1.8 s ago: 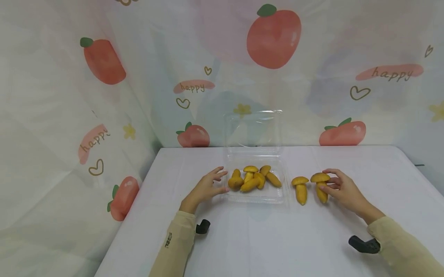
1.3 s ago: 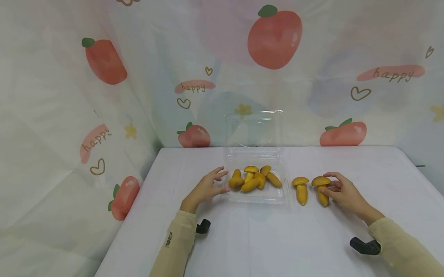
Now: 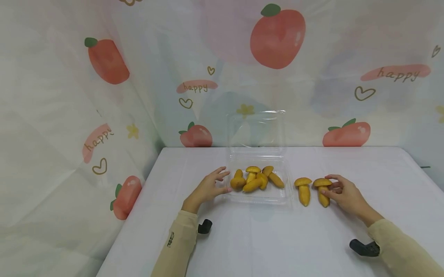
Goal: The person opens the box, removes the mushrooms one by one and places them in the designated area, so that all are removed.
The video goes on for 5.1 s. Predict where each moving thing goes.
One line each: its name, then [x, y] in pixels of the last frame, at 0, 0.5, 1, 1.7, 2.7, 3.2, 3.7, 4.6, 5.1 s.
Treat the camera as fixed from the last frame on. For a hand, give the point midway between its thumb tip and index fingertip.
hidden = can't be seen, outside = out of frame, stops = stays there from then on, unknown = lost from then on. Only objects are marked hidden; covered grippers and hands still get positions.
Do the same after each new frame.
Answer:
right hand: [329, 184] [329, 184] [334, 182] [334, 173] [312, 172] [300, 170] [287, 173] [270, 175] [268, 179]

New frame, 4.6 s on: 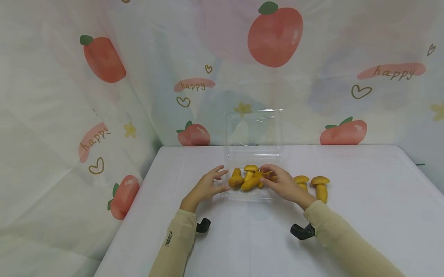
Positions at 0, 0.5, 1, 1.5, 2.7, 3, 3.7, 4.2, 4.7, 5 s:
yellow mushroom: [253, 182] [253, 182] [253, 183] [254, 185] [254, 183] [256, 180] [265, 170] [275, 169] [276, 166] [279, 164]
right hand: [268, 174] [266, 178] [267, 178] [268, 180] [265, 179] [266, 176] [274, 166] [284, 159] [280, 158] [284, 156]

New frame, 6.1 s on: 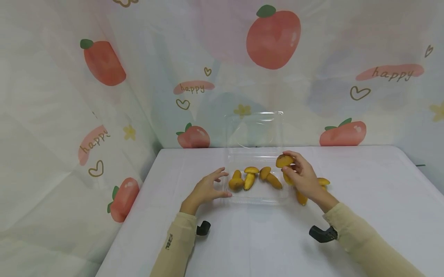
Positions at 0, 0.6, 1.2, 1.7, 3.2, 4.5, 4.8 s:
yellow mushroom: [287, 168] [299, 170] [313, 173] [323, 173] [340, 184] [342, 190] [343, 190]
right hand: [290, 159] [302, 161] [317, 164] [327, 164] [345, 173] [345, 179] [346, 179]

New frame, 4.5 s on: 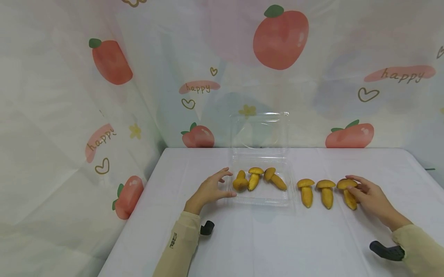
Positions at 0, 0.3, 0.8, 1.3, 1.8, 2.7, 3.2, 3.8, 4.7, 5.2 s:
right hand: [351, 182] [352, 181] [353, 181] [354, 182] [356, 181] [363, 177] [360, 172] [347, 170] [324, 168] [308, 167]

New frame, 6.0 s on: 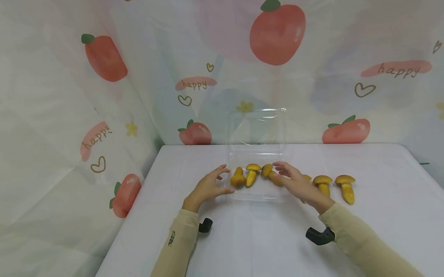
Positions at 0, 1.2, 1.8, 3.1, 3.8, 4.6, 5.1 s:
yellow mushroom: [272, 175] [265, 177] [264, 182] [267, 175] [275, 176] [288, 178] [300, 176]
right hand: [279, 168] [267, 174] [267, 177] [271, 168] [278, 169] [291, 171] [302, 170]

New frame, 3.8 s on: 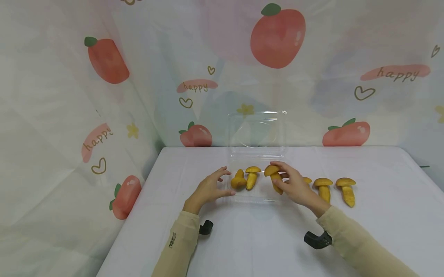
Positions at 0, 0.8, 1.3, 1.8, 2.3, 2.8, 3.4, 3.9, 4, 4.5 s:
yellow mushroom: [275, 178] [288, 180] [300, 178] [315, 180] [335, 183] [346, 183] [359, 184] [369, 186] [371, 187] [371, 191]
right hand: [279, 171] [292, 173] [302, 172] [318, 174] [337, 176] [350, 176] [361, 176] [374, 177] [375, 177] [375, 182]

